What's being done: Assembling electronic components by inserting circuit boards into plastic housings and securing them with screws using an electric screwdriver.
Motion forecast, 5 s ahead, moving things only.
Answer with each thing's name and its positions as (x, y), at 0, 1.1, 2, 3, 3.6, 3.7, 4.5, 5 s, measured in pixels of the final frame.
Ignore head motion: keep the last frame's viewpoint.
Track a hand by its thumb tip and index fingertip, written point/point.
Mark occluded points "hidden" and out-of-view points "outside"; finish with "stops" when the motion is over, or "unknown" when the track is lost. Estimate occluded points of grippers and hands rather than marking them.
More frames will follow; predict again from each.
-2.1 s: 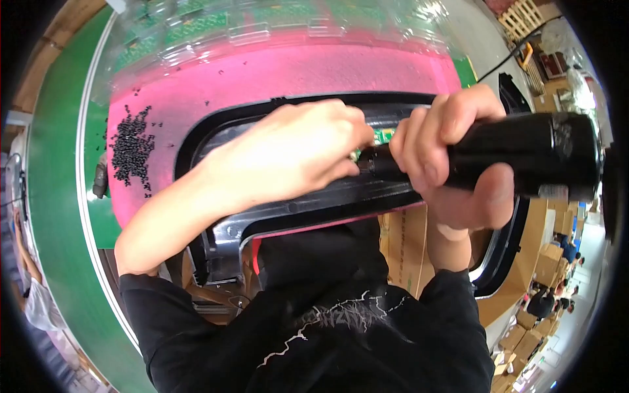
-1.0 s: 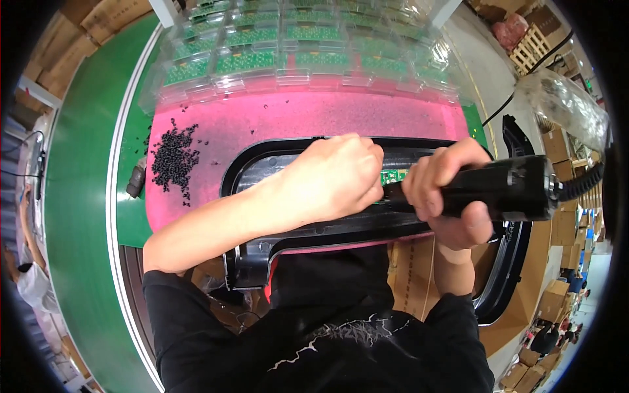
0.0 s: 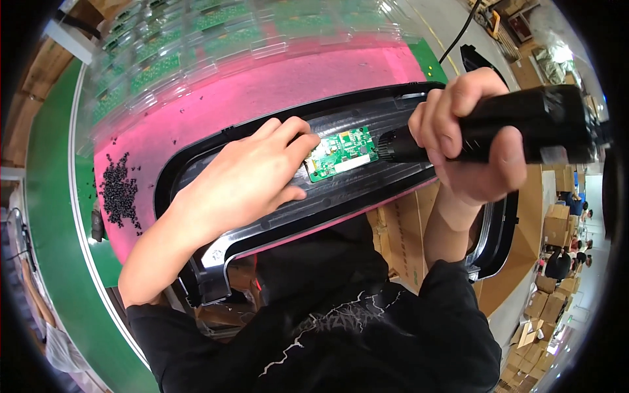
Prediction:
black electric screwdriver: (486, 130) (464, 83) (376, 45) stops
black plastic housing: (324, 182) (324, 182) (320, 138) (63, 280) (62, 311) stops
black plastic housing: (501, 221) (501, 221) (493, 189) (499, 157) (381, 149) (364, 148) (317, 159) (342, 154)
left hand: (295, 192)/(314, 140) (301, 187)/(315, 140) (190, 157)/(180, 144) (71, 315)/(69, 299) (87, 337)/(60, 335) outside (237, 150)/(223, 122) (230, 147)/(225, 143)
right hand: (519, 142)/(455, 95) (483, 94)/(428, 79) (480, 110)/(496, 97) (508, 145)/(508, 148) (430, 205)/(435, 201) (411, 200)/(412, 195) (317, 83)/(317, 76) outside

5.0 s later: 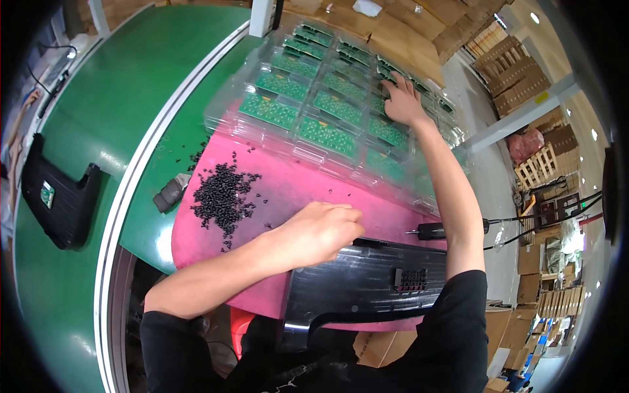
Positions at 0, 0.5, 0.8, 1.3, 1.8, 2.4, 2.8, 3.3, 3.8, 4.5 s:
black electric screwdriver: (440, 231) (440, 231) (440, 231) (440, 231) (440, 231) (440, 231) (440, 231) (440, 231) (440, 231) (487, 243)
black plastic housing: (388, 282) (377, 281) (369, 278) stops
green circuit board: (389, 75) (391, 78) (415, 231) (450, 261) (407, 280) stops
left hand: (342, 240)/(343, 236) (355, 234)/(360, 220) (374, 224)/(402, 196) (428, 257)/(441, 219) (374, 285)/(387, 260) (374, 286)/(387, 261) (394, 275)/(406, 242) (239, 173)/(249, 161) (241, 164)/(244, 157) (412, 251)/(425, 246)
right hand: (388, 101)/(385, 82) (403, 95)/(402, 84) (422, 235)/(423, 225) (451, 276)/(483, 256) (414, 294)/(428, 270) (411, 293)/(425, 270) (416, 292)/(431, 260) (493, 245)/(502, 231) (476, 187)/(483, 176) (528, 235)/(513, 222)

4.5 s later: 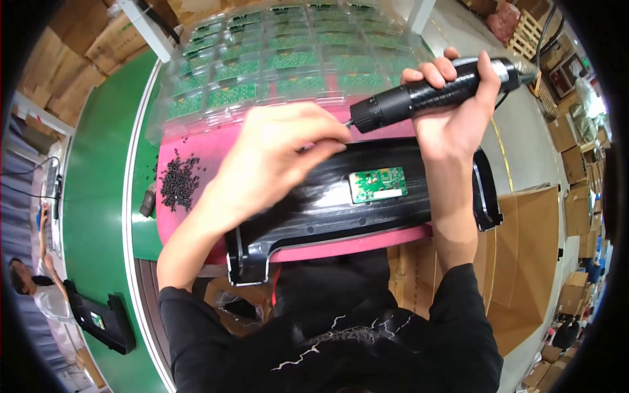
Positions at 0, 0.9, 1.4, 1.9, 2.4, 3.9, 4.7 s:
black electric screwdriver: (432, 93) (459, 149) (454, 156) (459, 157) (459, 157) (464, 160) (467, 135)
left hand: (330, 144)/(338, 132) (353, 145)/(353, 143) (359, 147)/(362, 146) (359, 151)/(363, 143) (356, 159)/(362, 152) (359, 170)/(364, 155) (351, 197)/(351, 190)
right hand: (488, 59)/(453, 53) (542, 139)/(509, 103) (543, 148)/(516, 113) (542, 161)/(521, 125) (543, 169)/(522, 129) (546, 169)/(525, 129) (507, 120)/(453, 101)

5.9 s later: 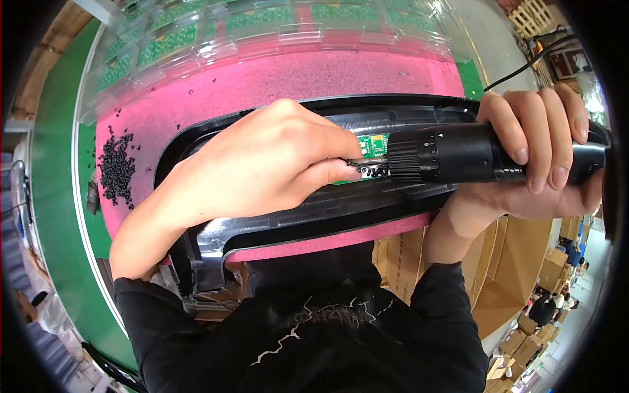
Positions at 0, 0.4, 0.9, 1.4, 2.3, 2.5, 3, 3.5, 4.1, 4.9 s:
black electric screwdriver: (482, 153) (480, 159) (505, 143) (503, 145) (497, 178) (497, 193) (500, 214) (484, 155) (443, 83) (465, 246)
left hand: (339, 173)/(346, 158) (340, 167)/(338, 154) (329, 176)/(320, 166) (324, 185)/(312, 173) (337, 170)/(335, 157) (348, 168)/(351, 150) (363, 169)/(358, 164) (327, 78)/(313, 74) (322, 121)/(311, 109) (338, 170)/(333, 146)
right hand: (599, 191)/(579, 138) (594, 224)/(583, 160) (589, 206)/(555, 121) (576, 186)/(532, 112) unknown

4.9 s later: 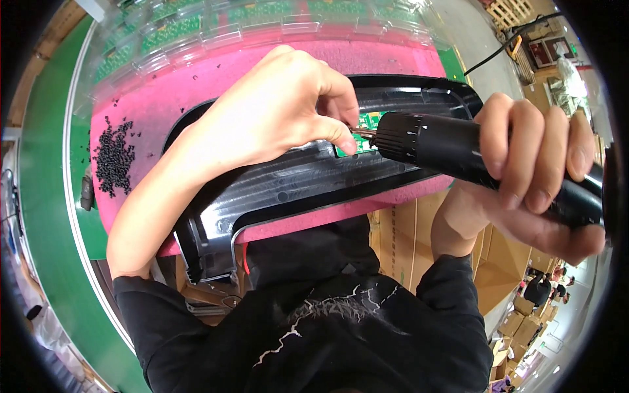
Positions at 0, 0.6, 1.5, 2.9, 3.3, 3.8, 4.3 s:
black electric screwdriver: (477, 152) (459, 116) (495, 157) (434, 43) stops
black plastic housing: (324, 167) (324, 167) (324, 167) (329, 154) (339, 129) (326, 142) (332, 66)
green circuit board: (364, 136) (364, 136) (364, 136) (364, 136) (371, 117) (341, 137) (292, 98)
left hand: (344, 140)/(338, 119) (340, 99)/(327, 88) (353, 156)/(370, 113) (317, 132)/(350, 76) (311, 115)/(345, 59) (204, 135)/(204, 109) (61, 238)/(44, 212)
right hand: (576, 269)/(577, 167) (516, 159)/(416, 91) (585, 263)/(573, 156) (504, 50)/(492, 46) unknown

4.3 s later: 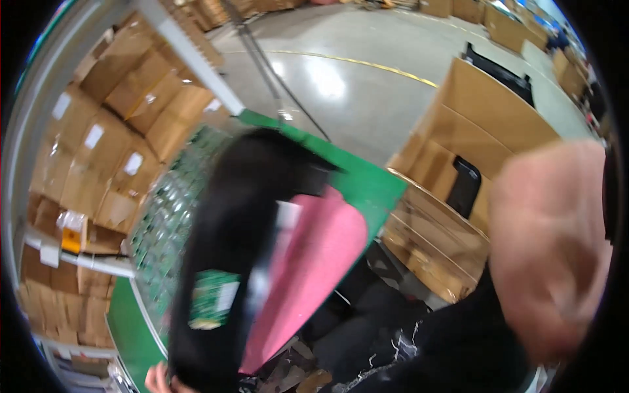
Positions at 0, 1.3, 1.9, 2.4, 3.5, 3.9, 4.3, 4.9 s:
black plastic housing: (231, 260) outside outside stops
black plastic housing: (463, 187) (463, 187) (452, 181) (458, 175) (225, 323) (254, 308) (279, 294) (279, 294)
green circuit board: (213, 300) hidden hidden outside stops
green circuit board: hidden hidden hidden hidden (127, 265) (127, 265) (125, 264) (212, 297)
left hand: (171, 372)/(161, 365) outside (195, 363)/(194, 362) (194, 305)/(195, 303) (227, 304)/(224, 300) (228, 302)/(226, 300) (212, 312)/(206, 304) (225, 314)/(193, 286)
right hand: (434, 48)/(491, 29) (426, 215)/(426, 214) (423, 216)/(422, 219) (466, 172)/(465, 176) (217, 278)/(205, 270) (151, 268)/(146, 252) (140, 263)/(129, 252) (217, 279)/(216, 274)

